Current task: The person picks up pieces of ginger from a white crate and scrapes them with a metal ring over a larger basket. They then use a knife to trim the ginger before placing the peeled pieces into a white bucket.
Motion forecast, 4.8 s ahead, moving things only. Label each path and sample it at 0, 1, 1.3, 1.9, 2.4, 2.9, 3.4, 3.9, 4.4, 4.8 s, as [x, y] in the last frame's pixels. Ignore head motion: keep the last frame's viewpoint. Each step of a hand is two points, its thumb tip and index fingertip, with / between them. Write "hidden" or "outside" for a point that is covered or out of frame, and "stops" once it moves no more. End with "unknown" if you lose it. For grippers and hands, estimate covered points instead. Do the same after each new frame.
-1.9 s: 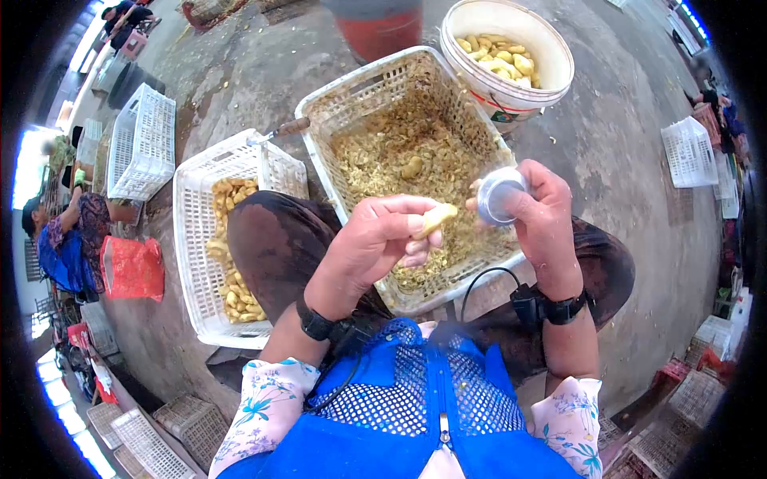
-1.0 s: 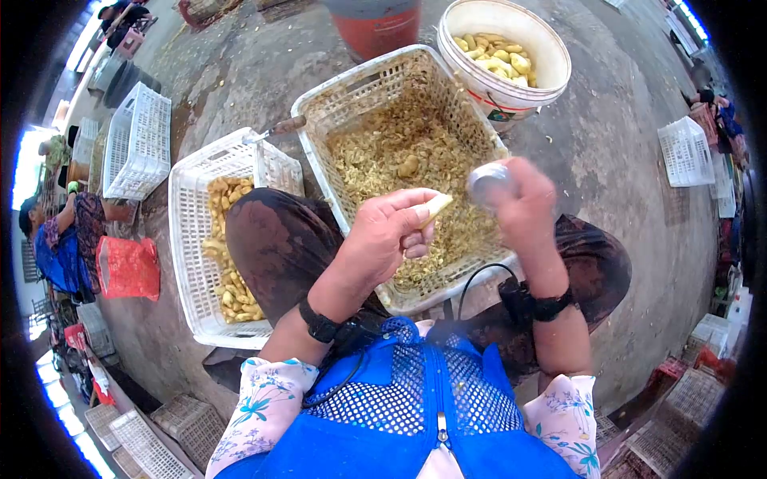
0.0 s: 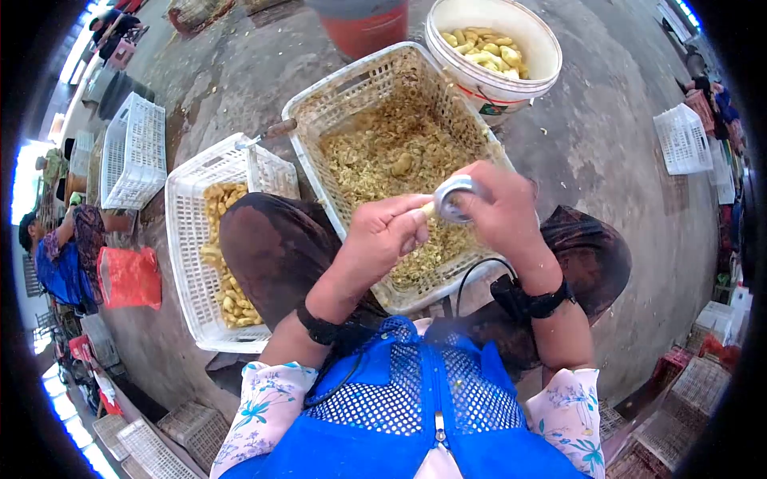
metal scraping ring: [459, 199] [452, 204] [467, 200] [455, 201] [466, 206] [454, 214] [436, 225] [465, 214] [458, 209] [465, 202]
slender pale ginger piece: [427, 210] [423, 207] [428, 208] [413, 202] [407, 200] [411, 196] [416, 206] [421, 213] [429, 220] [435, 227]
left hand: [424, 213]/[436, 202] [424, 209]/[432, 201] [414, 208]/[428, 207] [394, 189]/[414, 203] [391, 177]/[404, 201] [412, 192]/[420, 203] [411, 178]/[420, 198] [414, 202]/[419, 220] [439, 243]/[444, 237] [441, 243]/[448, 245]
right hand: [456, 197]/[457, 188] [448, 202]/[450, 194] [465, 198]/[468, 193] [448, 200]/[444, 186] [461, 204]/[458, 192] [447, 214]/[442, 202] [445, 223]/[442, 213] [463, 214]/[457, 201] [454, 210]/[451, 194] [460, 198]/[467, 193]

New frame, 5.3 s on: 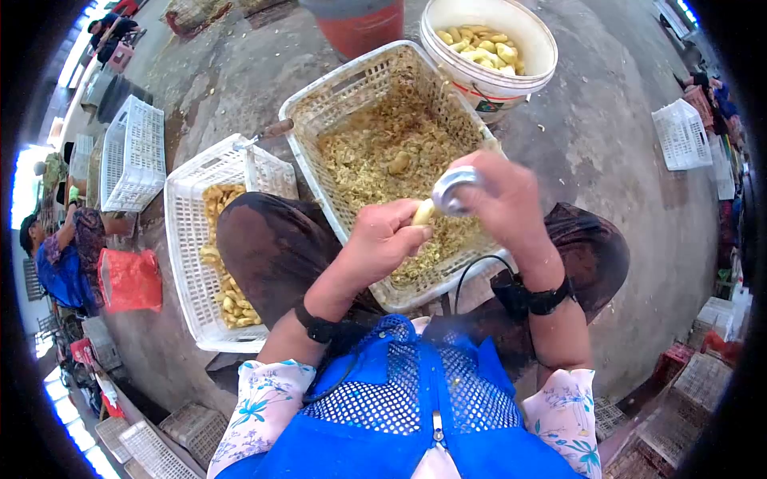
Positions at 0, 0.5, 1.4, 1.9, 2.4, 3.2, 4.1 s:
metal scraping ring: [457, 192] [449, 203] [492, 163] [455, 199] [477, 192] [464, 211] [492, 166]
slender pale ginger piece: [423, 214] [423, 223] [437, 229] [419, 214] [427, 214] [432, 231] [422, 227]
left hand: [428, 232]/[431, 221] [426, 226]/[447, 220] [437, 241]/[449, 235] [431, 226]/[442, 212] [426, 224]/[439, 224] [436, 243]/[441, 226] [427, 243]/[430, 226]
right hand: [455, 188]/[455, 176] [446, 200]/[443, 187] [487, 167]/[487, 156] [453, 202]/[452, 187] [470, 184]/[478, 184] [460, 208]/[471, 206] [486, 158]/[491, 163]

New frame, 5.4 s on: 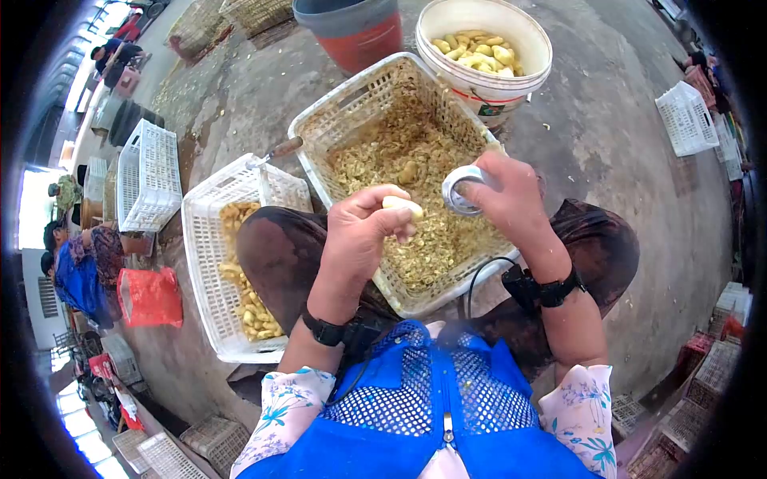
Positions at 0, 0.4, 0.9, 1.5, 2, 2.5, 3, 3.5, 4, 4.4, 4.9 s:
metal scraping ring: [467, 190] [459, 198] [458, 196] [460, 187] [463, 199] [469, 195] [469, 182] [473, 182] [528, 187] [492, 206] [455, 212]
slender pale ginger piece: [403, 207] [413, 205] [421, 207] [417, 196] [424, 214] [422, 210] [414, 208] [415, 202] hidden hidden hidden
left hand: [405, 212]/[408, 198] [409, 207]/[419, 190] [418, 207]/[431, 199] [408, 194]/[423, 193] [419, 212]/[433, 201] [419, 224]/[426, 201] [408, 220]/[416, 202] [405, 201]/[419, 197] [482, 48]/[493, 56] [243, 179]/[253, 171] [232, 259]/[232, 260]
right hand: [464, 189]/[473, 184] [455, 196]/[463, 194] [455, 192]/[471, 191] [456, 185]/[470, 183] [462, 192]/[476, 192] [463, 191]/[473, 190] [466, 178]/[480, 179] [470, 177]/[487, 180] [524, 185]/[532, 184] [494, 200]/[494, 196] [453, 207]/[457, 204]

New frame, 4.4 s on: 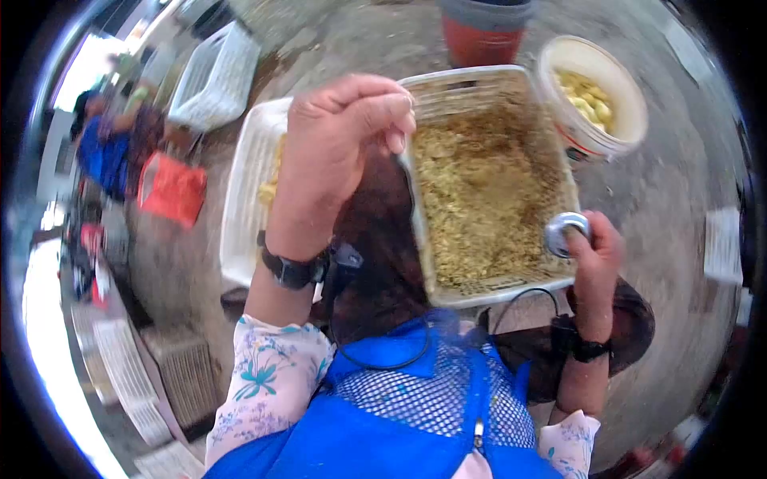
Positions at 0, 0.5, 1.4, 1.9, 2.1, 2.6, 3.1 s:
metal scraping ring: [566, 235] [518, 227] [489, 228] [505, 245] [507, 224] [529, 200] [537, 190]
chunky yellow-brown ginger piece: hidden hidden hidden hidden [286, 168] [466, 189] [503, 187]
left hand: [396, 101]/[405, 100] [283, 182]/[281, 184] [325, 231]/[322, 229] [343, 214]/[340, 217] [288, 169]/[292, 166] [458, 199]/[483, 165] [491, 161]/[514, 165]
right hand: [570, 231]/[571, 227] [519, 222]/[524, 222] [488, 232]/[490, 231] [505, 248]/[505, 240] [507, 226]/[506, 218] [525, 182]/[531, 173] [534, 186]/[533, 169]

